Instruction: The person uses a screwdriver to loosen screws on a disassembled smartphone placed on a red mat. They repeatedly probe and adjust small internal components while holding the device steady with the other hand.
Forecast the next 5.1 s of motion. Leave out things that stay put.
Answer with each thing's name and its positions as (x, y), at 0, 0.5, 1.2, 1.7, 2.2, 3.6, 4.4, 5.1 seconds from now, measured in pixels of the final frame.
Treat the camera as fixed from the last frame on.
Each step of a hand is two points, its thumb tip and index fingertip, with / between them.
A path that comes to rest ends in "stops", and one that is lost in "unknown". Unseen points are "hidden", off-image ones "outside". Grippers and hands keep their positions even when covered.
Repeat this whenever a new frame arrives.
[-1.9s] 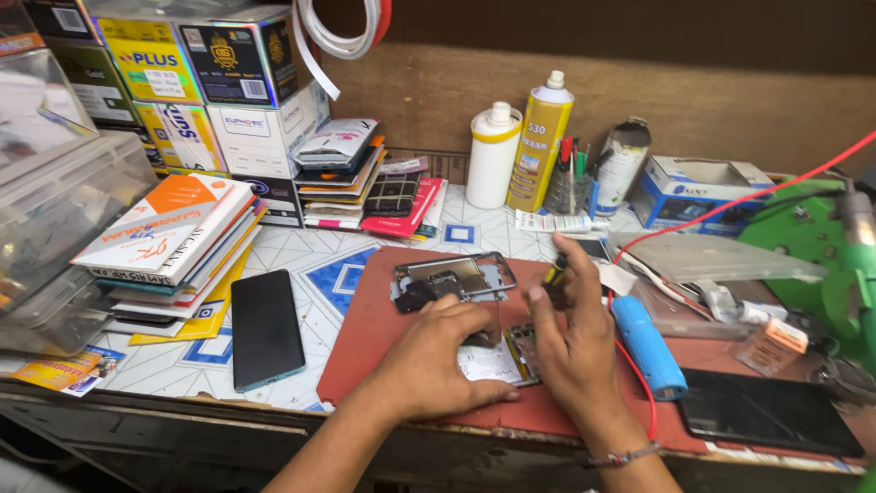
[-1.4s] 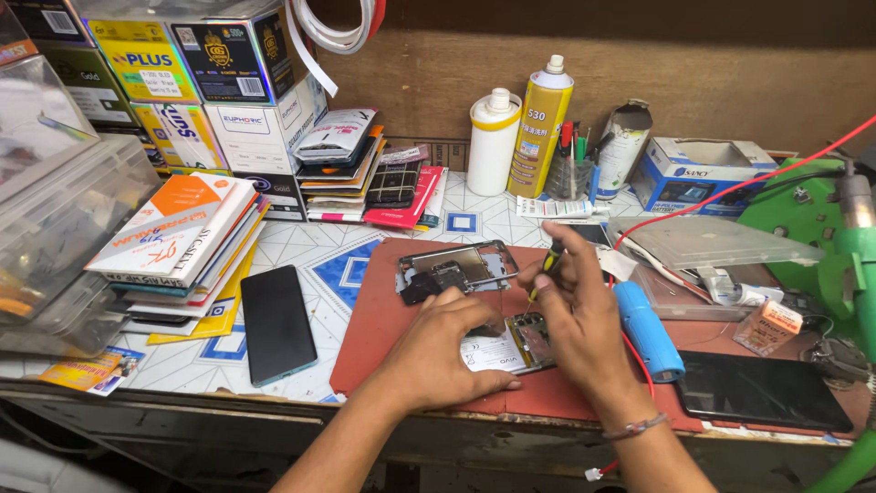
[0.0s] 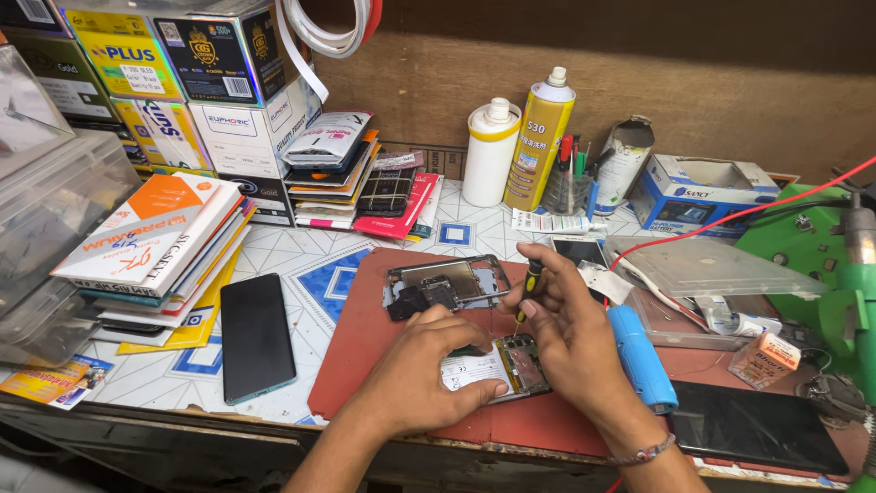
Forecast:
yellow and black screwdriver: (528, 289) (520, 289) (534, 286) (532, 290) (532, 287) (559, 294) (618, 306) (633, 306)
opened smartphone with white battery: (487, 371) (488, 371) (489, 371) (490, 371) (489, 370) (486, 365) (483, 350) (477, 344)
left hand: (499, 397)/(484, 350) (497, 394)/(486, 350) (494, 391)/(488, 353) (493, 390)/(487, 350) (491, 391)/(485, 354) (502, 406)/(477, 340) (458, 370)/(472, 363) (473, 349)/(466, 340)
right hand: (523, 309)/(523, 253) (513, 309)/(513, 256) (519, 302)/(530, 251) (522, 301)/(529, 253) (521, 302)/(526, 252) (537, 312)/(582, 251) (600, 303)/(680, 272) (613, 303)/(696, 277)

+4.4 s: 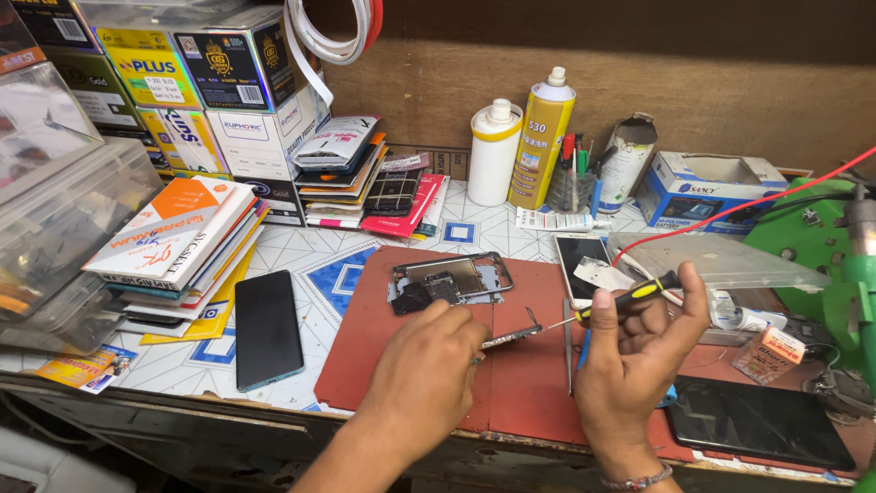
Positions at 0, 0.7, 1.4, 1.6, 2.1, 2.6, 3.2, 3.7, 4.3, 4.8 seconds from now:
yellow and black screwdriver: (619, 301) (634, 301) (593, 293) (586, 291) (575, 292) (562, 292) (546, 285) stops
left hand: (460, 364)/(474, 357) (475, 343)/(468, 335) (495, 367)/(487, 318) (497, 369)/(488, 318) (494, 371)/(483, 330) (495, 372)/(482, 331) (495, 372)/(482, 332) (496, 371)/(482, 332) (479, 357)/(479, 334) (462, 350)/(479, 319)
right hand: (601, 298)/(681, 267) (613, 298)/(697, 271) (573, 303)/(621, 254) (564, 305)/(611, 256) (560, 304)/(609, 253) (544, 307)/(584, 254) (526, 301)/(554, 250) (524, 298)/(542, 245) (521, 297)/(549, 247) (520, 301)/(551, 246)

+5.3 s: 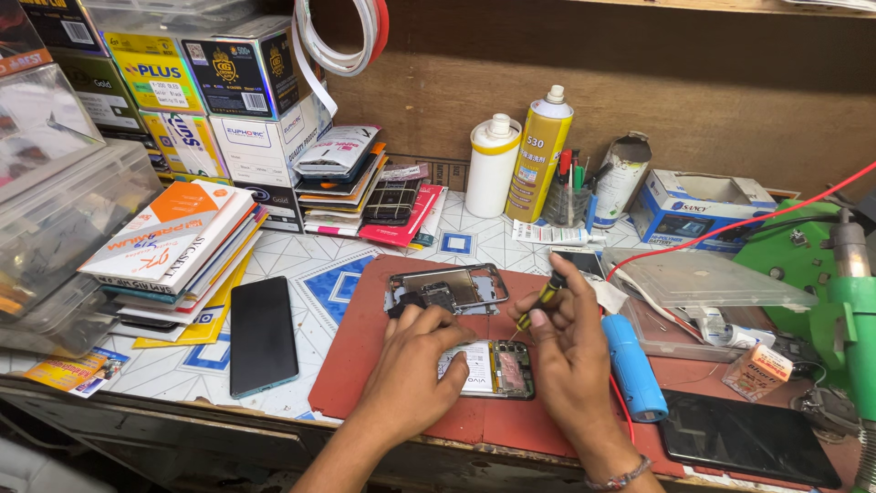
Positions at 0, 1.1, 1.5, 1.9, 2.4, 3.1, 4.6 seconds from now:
yellow and black screwdriver: (538, 304) (572, 297) (570, 299) (566, 299) (572, 300) (569, 301) (568, 323)
left hand: (462, 363)/(471, 342) (483, 406)/(476, 350) stops
right hand: (530, 314)/(552, 260) (553, 307)/(599, 261) (551, 308)/(592, 261) (547, 309)/(585, 262) (553, 307)/(596, 262) (548, 312)/(596, 263) (545, 333)/(580, 283)

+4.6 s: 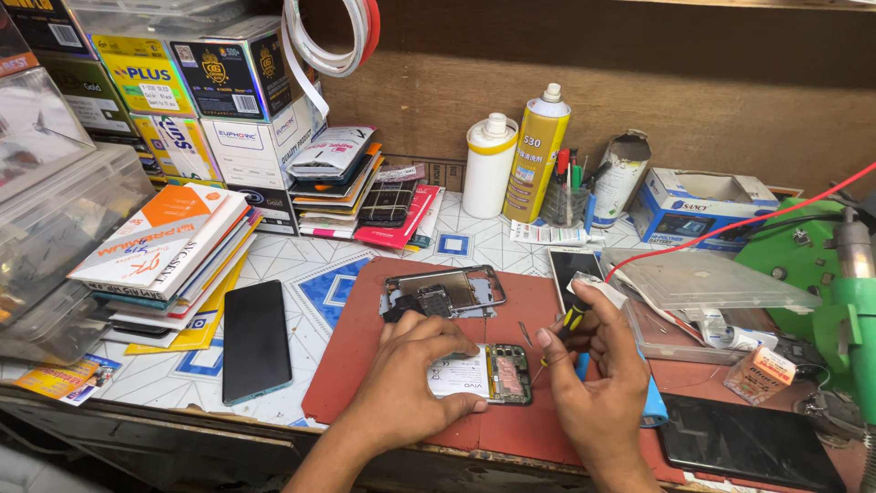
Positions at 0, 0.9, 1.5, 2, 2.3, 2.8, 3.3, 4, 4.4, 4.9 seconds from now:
yellow and black screwdriver: (565, 326) (559, 319) (557, 321) (552, 316) (574, 316) (560, 320) (554, 318) (532, 301) (526, 297) (536, 299)
right hand: (543, 336)/(577, 284) (557, 334)/(585, 279) (554, 331)/(583, 288) (534, 330)/(572, 269) (565, 319)/(606, 274) (553, 325)/(577, 292) (539, 322)/(571, 279) (514, 311)/(539, 263) (511, 317)/(530, 264) (518, 317)/(547, 264)

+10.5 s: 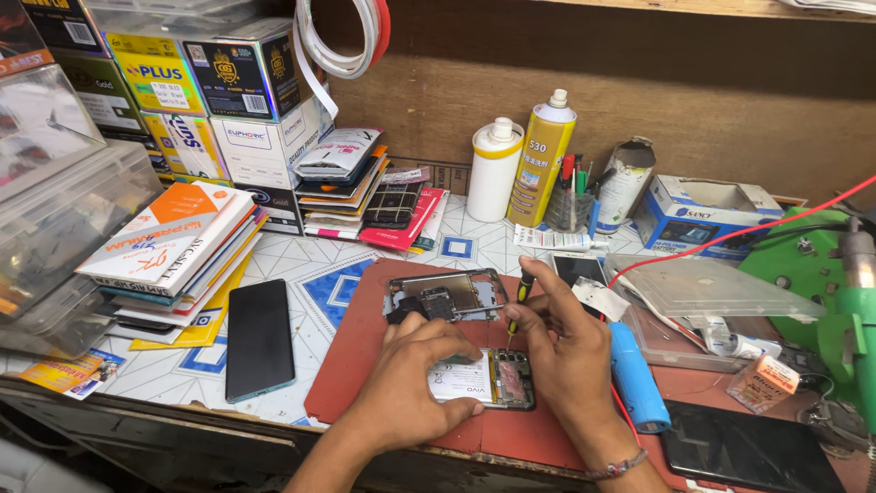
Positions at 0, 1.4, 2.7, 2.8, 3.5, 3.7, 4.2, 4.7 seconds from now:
yellow and black screwdriver: (519, 300) (504, 305) (533, 305) (520, 306) (504, 313) (522, 299) stops
right hand: (514, 311)/(527, 261) (511, 322)/(507, 268) (526, 314)/(539, 272) (520, 319)/(524, 273) (484, 322)/(495, 280) (506, 309)/(525, 264) (516, 309)/(533, 267) (510, 314)/(527, 269)

